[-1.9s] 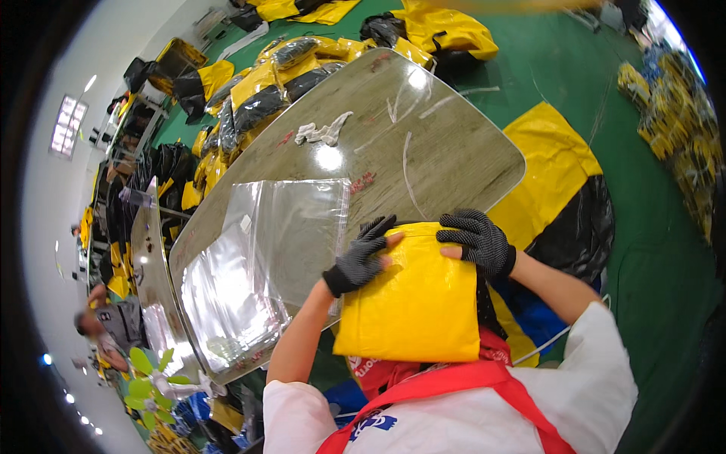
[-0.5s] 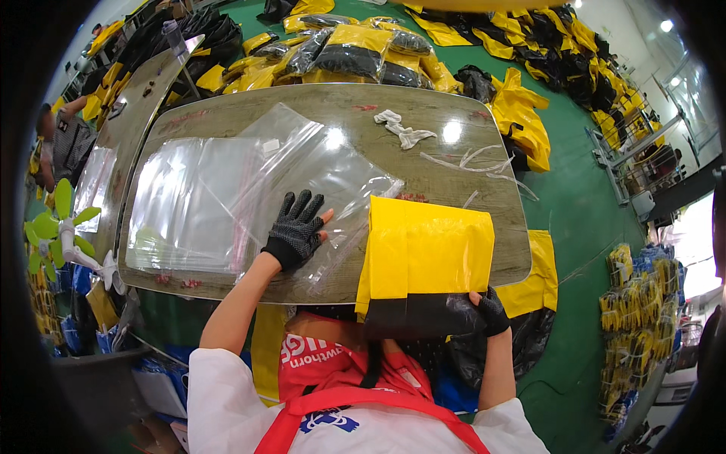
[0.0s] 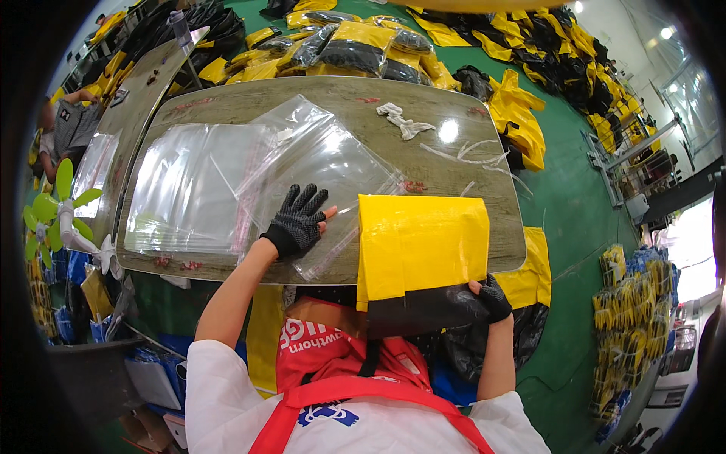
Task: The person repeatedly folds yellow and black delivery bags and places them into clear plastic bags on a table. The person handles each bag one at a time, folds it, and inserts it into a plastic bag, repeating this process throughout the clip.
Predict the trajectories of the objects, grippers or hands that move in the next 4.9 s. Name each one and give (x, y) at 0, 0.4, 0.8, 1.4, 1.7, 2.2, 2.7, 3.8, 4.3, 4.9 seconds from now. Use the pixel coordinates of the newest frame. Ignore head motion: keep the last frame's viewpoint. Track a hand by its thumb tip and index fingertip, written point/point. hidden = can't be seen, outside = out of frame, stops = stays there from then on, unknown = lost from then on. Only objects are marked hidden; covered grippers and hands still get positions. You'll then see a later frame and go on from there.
yellow and black delivery bag: (423, 263) (346, 290) (325, 308) (323, 301) (325, 304) (324, 307) (326, 304) (336, 323) (340, 324) (362, 332)
clear plastic bag: (323, 187) (327, 187) (326, 195) (343, 197) (343, 198) (348, 203) (342, 199) (351, 228) (364, 231) (359, 258)
left hand: (324, 229)/(330, 207) (315, 259)/(328, 235) (294, 287)/(306, 262) (292, 285)/(299, 254) (300, 287)/(303, 252) (298, 289)/(301, 256) (268, 271)/(267, 253) (283, 333)/(287, 312) (290, 331)/(289, 298) (319, 331)/(311, 307)
right hand: (471, 282)/(465, 265) (402, 308)/(397, 293) (383, 247)/(385, 254) (376, 242)/(381, 248) (398, 248)/(392, 253) (390, 308)/(386, 299) (383, 277)/(380, 269) (393, 366)/(388, 345) (392, 348)/(389, 333) (408, 319)/(407, 311)

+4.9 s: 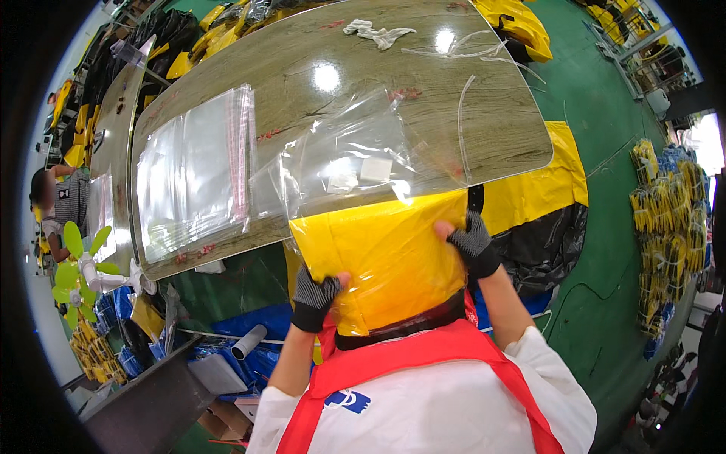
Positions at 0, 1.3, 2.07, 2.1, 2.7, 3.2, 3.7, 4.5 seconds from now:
yellow and black delivery bag: (386, 267) (388, 109) (423, 94) (442, 74) (394, 78) (408, 323) (367, 249) (372, 236)
clear plastic bag: (357, 187) (352, 95) (419, 93) (436, 81) (389, 82) (402, 269) (357, 215) (363, 199)
thin adhesive backing strip: hidden hidden hidden hidden hidden (368, 13) (284, 120) (319, 94)
left hand: (341, 276)/(328, 252) (454, 187)/(485, 123) (365, 134)/(318, 51) (341, 139)/(297, 61) (179, 79)/(209, 58) (66, 195)/(150, 183) (260, 114)/(281, 119) (282, 120)/(290, 111)
right hand: (432, 242)/(431, 234) (473, 189)/(478, 163) (464, 159)/(530, 60) (506, 147)/(568, 59) (554, 32)/(528, 31) (665, 90)/(617, 112) (297, 118)/(297, 116) (343, 56)/(345, 49)

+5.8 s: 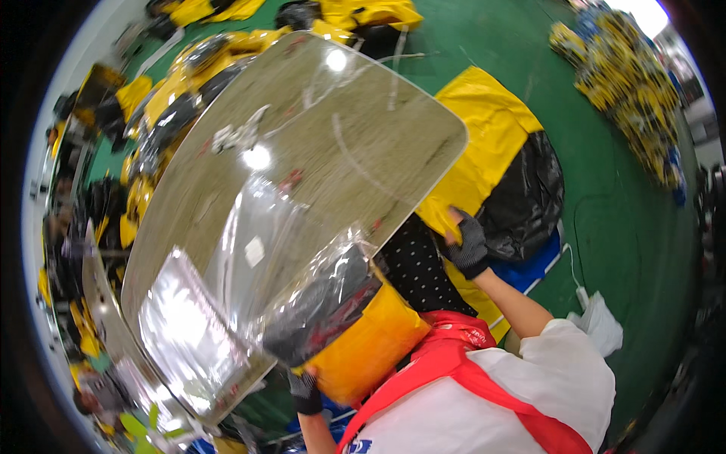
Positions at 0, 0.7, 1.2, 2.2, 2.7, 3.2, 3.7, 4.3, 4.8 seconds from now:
yellow and black delivery bag: (346, 327) hidden hidden hidden (145, 130) stops
yellow and black delivery bag: (499, 165) (502, 150) (594, 225) (186, 291) (257, 308) (290, 286) (277, 324) (249, 287) (245, 303)
clear plastic bag: (338, 312) hidden hidden hidden (146, 135) stops
left hand: (305, 359)/(286, 345) (176, 245)/(191, 225) (192, 187)/(224, 172) (307, 282)/(280, 241) (318, 311)/(290, 278) (289, 404)/(248, 359) (277, 316)/(253, 286) (277, 333)/(270, 307) (240, 364)/(240, 367)
right hand: (438, 240)/(443, 216) (459, 175)/(457, 169) (358, 399)/(321, 395) (262, 60)/(264, 49) (435, 197)/(405, 199) (427, 236)/(403, 179) (406, 287)/(378, 247) (332, 186)/(338, 174) (332, 175)/(340, 162)

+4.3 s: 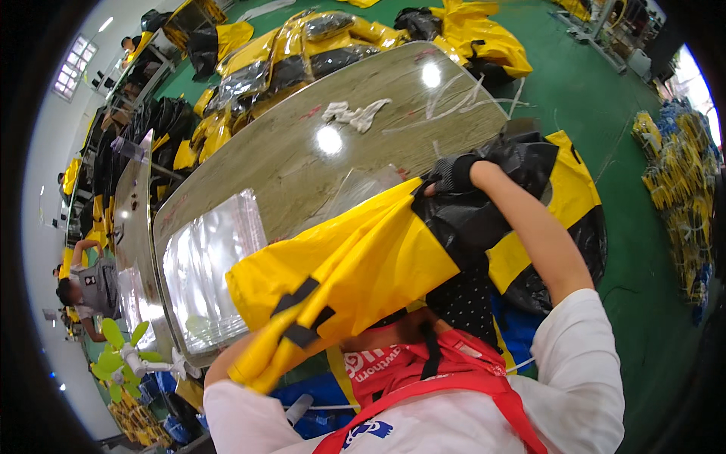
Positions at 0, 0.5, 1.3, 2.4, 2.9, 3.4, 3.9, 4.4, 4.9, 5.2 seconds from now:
yellow and black delivery bag: (380, 255) (375, 251) (398, 230) (333, 263) (361, 242) (384, 233) (387, 233) (474, 162) (486, 204) (490, 207)
left hand: (320, 311)/(324, 284) (260, 327)/(257, 329) (409, 230)/(379, 200) (253, 306)/(245, 301) (309, 236)/(306, 214) (411, 180)/(374, 163) (321, 196)/(298, 172) (482, 245)/(458, 199) (401, 157)/(398, 150) (355, 139)/(342, 120)
right hand: (425, 195)/(430, 187) (428, 185)/(433, 177) (495, 177)/(505, 160) (357, 289)/(336, 238) (331, 263)/(327, 231) (393, 308)/(390, 301) (433, 277)/(423, 220) (516, 216)/(510, 199) (524, 250)/(519, 236) (529, 250)/(523, 239)

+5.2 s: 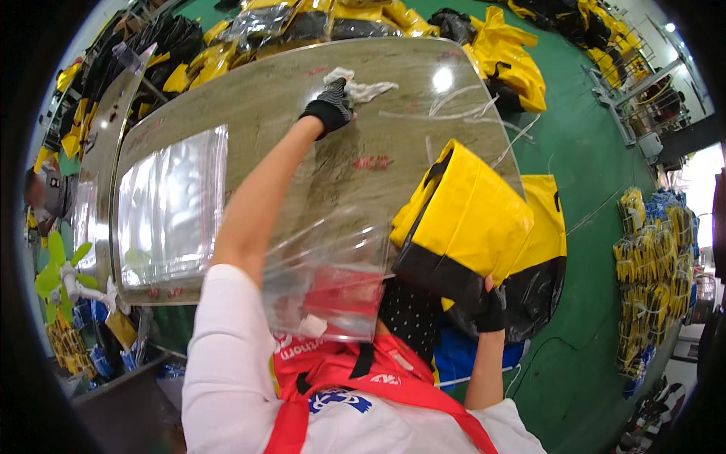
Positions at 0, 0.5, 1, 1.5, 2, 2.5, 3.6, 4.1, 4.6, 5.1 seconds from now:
yellow and black delivery bag: (463, 225) (465, 218) (467, 219) (392, 228) (349, 245) (435, 232) (462, 233) (456, 245) (434, 232) (320, 334)
clear plastic bag: (327, 278) (315, 256) (269, 187) (270, 192) (266, 191) (264, 183) (282, 199) (285, 203) (282, 205) (270, 223)
left hand: (353, 110)/(347, 87) (294, 311)/(293, 301) (265, 209)/(246, 174) (218, 195)/(217, 194) (243, 223)/(236, 200) (232, 197)/(236, 196) (328, 275)/(325, 245) (310, 232)/(309, 213) (304, 234)/(308, 216) (279, 302)/(287, 285)
right hand: (489, 279)/(486, 267) (495, 266)/(479, 258) (495, 268)/(480, 261) (444, 276)/(439, 256) (407, 266)/(401, 251) (484, 278)/(475, 267) (505, 287)/(484, 275) (502, 293)/(497, 275) (497, 272)/(487, 256) (391, 330)/(386, 310)

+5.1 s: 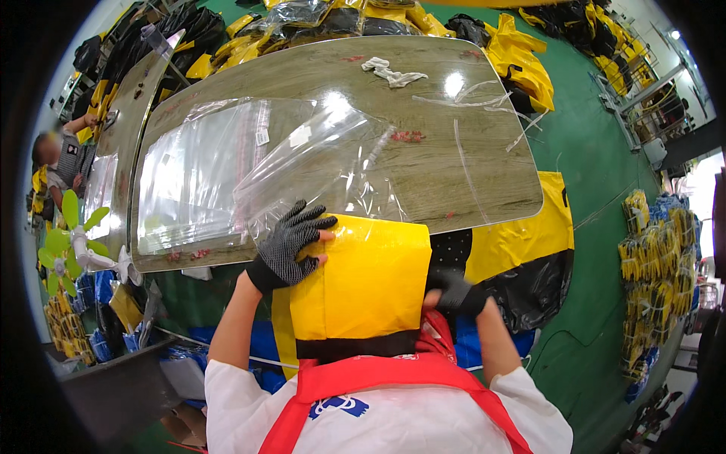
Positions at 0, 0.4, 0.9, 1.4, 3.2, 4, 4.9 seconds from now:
yellow and black delivery bag: (361, 286) (357, 287) (368, 284) (350, 284) (375, 297) (368, 216) (427, 141)
clear plastic bag: (323, 176) (328, 168) (352, 165) (345, 166) (373, 209) (373, 192) (417, 97)
left hand: (323, 253)/(333, 236) (312, 272)/(321, 243) (318, 279)/(322, 245) (309, 276)/(287, 241) (333, 322)/(322, 288) (335, 286)/(333, 270) (412, 216)/(356, 176)
right hand: (423, 293)/(417, 275) (413, 210)/(405, 211) (423, 218)/(419, 224) (408, 232)/(419, 240) (420, 305)/(413, 284) (474, 302)/(460, 244) (464, 189)/(463, 172)

